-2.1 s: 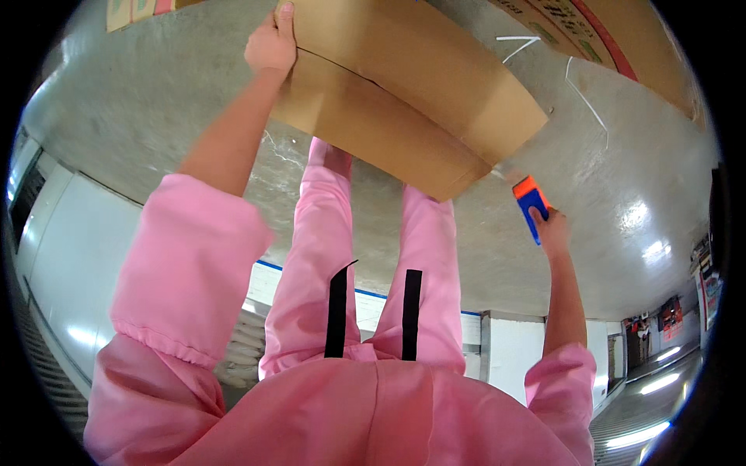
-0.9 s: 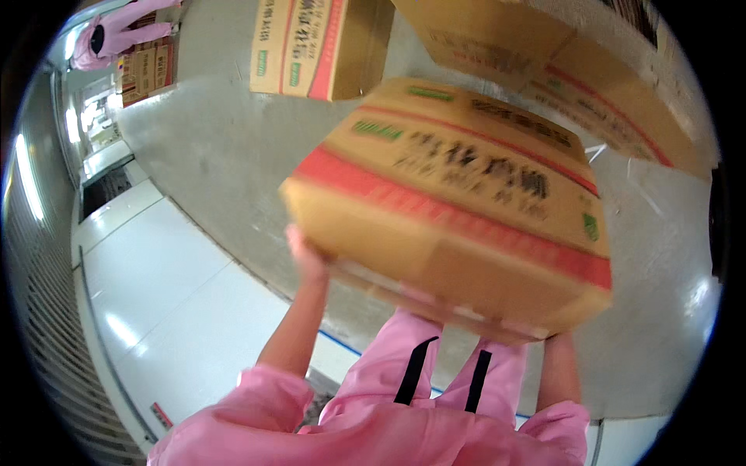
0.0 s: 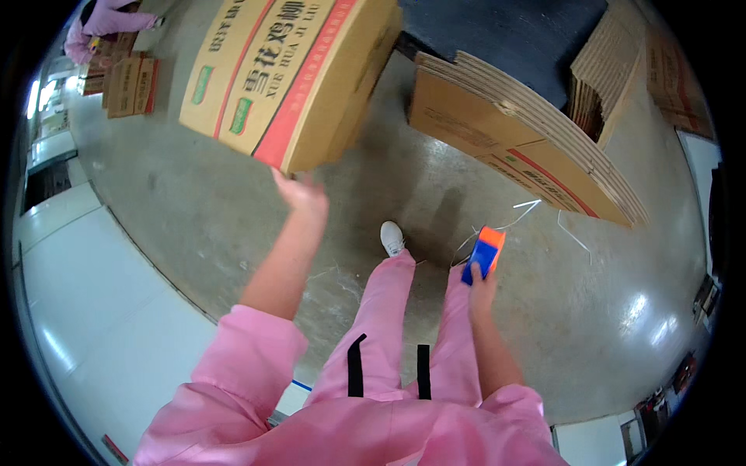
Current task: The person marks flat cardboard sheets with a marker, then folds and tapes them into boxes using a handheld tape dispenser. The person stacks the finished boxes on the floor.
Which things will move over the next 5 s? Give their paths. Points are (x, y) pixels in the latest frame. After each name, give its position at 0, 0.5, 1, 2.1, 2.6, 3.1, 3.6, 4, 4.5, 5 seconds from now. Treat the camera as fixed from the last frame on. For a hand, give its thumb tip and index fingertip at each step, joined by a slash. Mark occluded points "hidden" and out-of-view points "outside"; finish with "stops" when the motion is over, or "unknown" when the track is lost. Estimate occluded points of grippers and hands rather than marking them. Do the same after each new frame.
orange and blue tape dispenser: (484, 254) (525, 229) (525, 186) (473, 255) (510, 229) (447, 252) (449, 253) (429, 233) (458, 275) (476, 303)
printed cardboard box: (291, 76) (271, 89) stops
printed cardboard box: hidden (515, 149) (513, 185) (439, 258) (443, 228) (443, 236) (438, 233) (436, 228) (446, 242) (437, 244)
left hand: (275, 163)/(281, 161) (474, 102)/(422, 95) (428, 136)/(383, 125) (372, 296)/(397, 271) (413, 216)/(386, 177) (420, 219)/(428, 205) (431, 227)/(431, 232) (387, 173)/(385, 172) (405, 169)/(389, 167) (411, 162)/(391, 167)
right hand: (474, 264)/(480, 264) (515, 247)/(518, 246) (518, 207)/(527, 200) (466, 271)/(473, 259) (501, 247)/(517, 245) (449, 267)/(457, 262) (455, 266)/(458, 261) (433, 240)/(444, 243) (461, 288)/(468, 290) (487, 276)/(481, 274)

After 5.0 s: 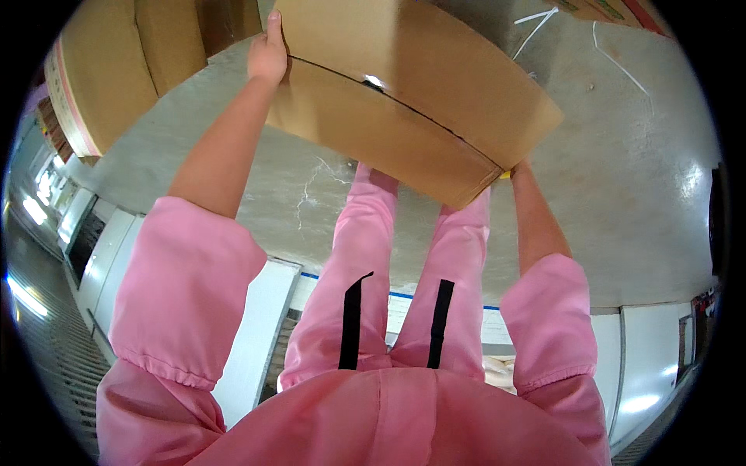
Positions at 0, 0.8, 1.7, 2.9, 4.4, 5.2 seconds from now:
orange and blue tape dispenser: (506, 174) hidden hidden outside outside (405, 72)
printed cardboard box: (408, 99) (111, 200) hidden (46, 198) stops
printed cardboard box: hidden hidden hidden outside (410, 37) (363, 51)
left hand: (279, 10)/(282, 30) (140, 376)/(127, 349) (33, 298)/(25, 304) outside (341, 54)/(262, 30) (322, 54)/(335, 48)
right hand: (512, 132)/(505, 129) (588, 171)/(546, 138) (38, 116)/(58, 71) outside outside (417, 102)/(433, 93)

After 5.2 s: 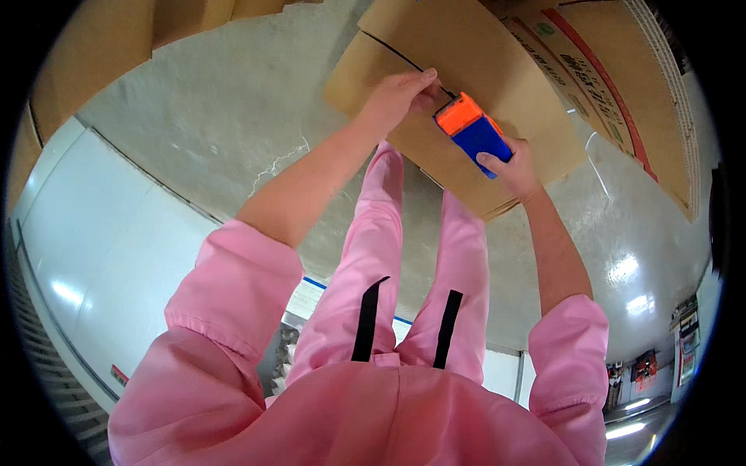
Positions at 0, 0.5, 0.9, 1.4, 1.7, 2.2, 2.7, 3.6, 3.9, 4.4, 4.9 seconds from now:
orange and blue tape dispenser: (474, 133) (450, 114) (439, 98) (545, 215) (523, 202) hidden hidden hidden hidden (620, 53) (625, 154)
printed cardboard box: (455, 103) (455, 103) (467, 109) (458, 122) (450, 121) (484, 154) hidden hidden hidden hidden hidden
printed cardboard box: hidden hidden hidden hidden hidden hidden hidden hidden hidden (628, 66) (542, 130)
left hand: (433, 86)/(437, 83) (345, 23)/(345, 24) (377, 12)/(361, 5) (375, 13)/(360, 17) (375, 10)/(361, 14) (428, 47)/(405, 29) unknown
right hand: (475, 160)/(482, 157) (457, 138)/(475, 135) (431, 115)/(456, 123) (545, 215)/(550, 222) (530, 178)/(529, 179) (551, 196)/(539, 194) unknown

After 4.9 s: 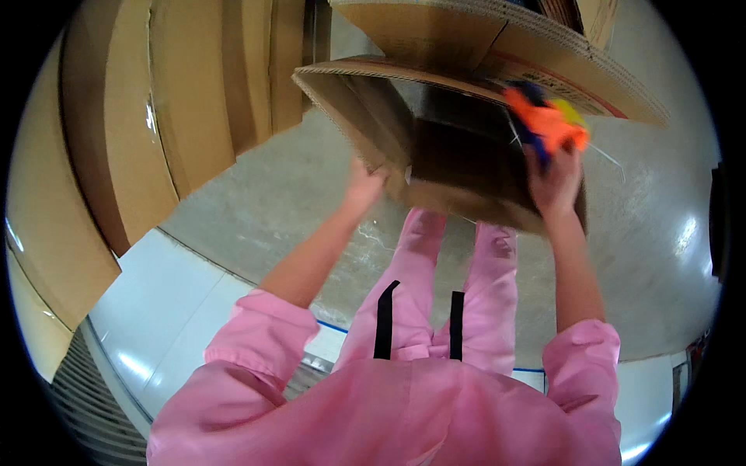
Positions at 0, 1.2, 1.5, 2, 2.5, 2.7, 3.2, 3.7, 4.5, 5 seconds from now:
orange and blue tape dispenser: (544, 120) (540, 148) (496, 174) (483, 185) (492, 194) (487, 198) (459, 175) (503, 200) (514, 133) (517, 66)
printed cardboard box: (449, 146) (485, 165) (469, 158) (458, 162) (458, 162) (458, 162) (464, 157) (475, 170) (452, 174) (362, 159)
left hand: (381, 165)/(364, 142) (428, 152)/(397, 112) (437, 166)/(443, 134) (447, 164)/(454, 167) (460, 179)/(468, 180) (459, 181)/(465, 183) (385, 120)/(384, 121) (401, 113)/(388, 110) (355, 160)/(360, 158) (379, 281)/(362, 270)
right hand: (534, 149)/(549, 132) (539, 168)/(555, 161) (498, 196)/(508, 191) (492, 202)/(500, 200) (501, 211)/(509, 205) (498, 212)/(506, 205) (465, 187)/(482, 184) (504, 216)/(522, 217) (544, 202)/(542, 202) (513, 96)/(533, 83)

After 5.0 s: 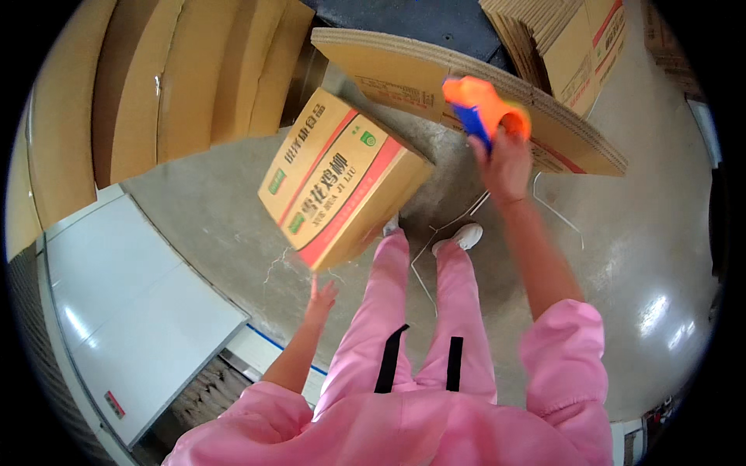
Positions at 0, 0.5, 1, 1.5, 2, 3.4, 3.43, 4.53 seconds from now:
orange and blue tape dispenser: (484, 111) (533, 94) (594, 222) (590, 249) (616, 191) (611, 168) (604, 180) (577, 225)
printed cardboard box: (344, 181) (350, 122) stops
printed cardboard box: hidden hidden hidden hidden hidden (576, 160) (574, 163) (536, 256)
bundle of flat cardboard sheets: (466, 99) (464, 105) (513, 184) (514, 201) (550, 170) (583, 135) stops
left hand: (332, 288)/(319, 277) (362, 261)/(362, 249) (390, 275)/(391, 265) (394, 250)/(381, 228) (489, 123)/(470, 75) (547, 159)/(503, 158) (547, 161)/(504, 158) (501, 322)/(511, 279)
right hand: (476, 135)/(496, 127) (528, 139)/(538, 111) (578, 257)/(593, 235) (577, 283)/(591, 257) (619, 230)/(624, 202) (615, 185)/(615, 166) (613, 192)/(611, 174) (564, 238)/(575, 243)

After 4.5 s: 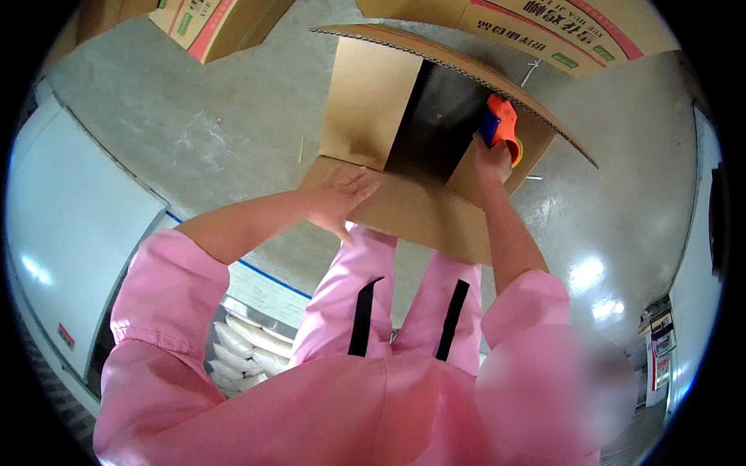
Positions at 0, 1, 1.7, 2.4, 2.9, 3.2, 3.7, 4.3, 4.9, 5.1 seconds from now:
orange and blue tape dispenser: (501, 126) (435, 150) (390, 129) (558, 208) (521, 198) (503, 158) (398, 13) (556, 26) outside (538, 2)
printed cardboard box: (425, 146) (421, 117) (431, 110) (436, 131) (424, 127) (291, 104) outside outside stops
printed cardboard box: hidden hidden hidden hidden hidden hidden outside outside (498, 4) (486, 72)
left hand: (357, 225)/(380, 168) (385, 126)/(386, 114) (324, 91)/(328, 92) (330, 76)/(325, 73) (301, 95)/(309, 107) (167, 289)/(172, 261) (131, 89)/(151, 105) outside (380, 16)/(312, 3) (378, 90)/(324, 51)
right hand: (476, 136)/(495, 148) (444, 169)/(459, 165) (396, 145)/(421, 139) (557, 214)/(567, 220) (515, 176)/(522, 163) (479, 143)/(484, 137) (393, 19)/(403, 40) (549, 45)/(557, 56) outside (528, 34)/(547, 35)

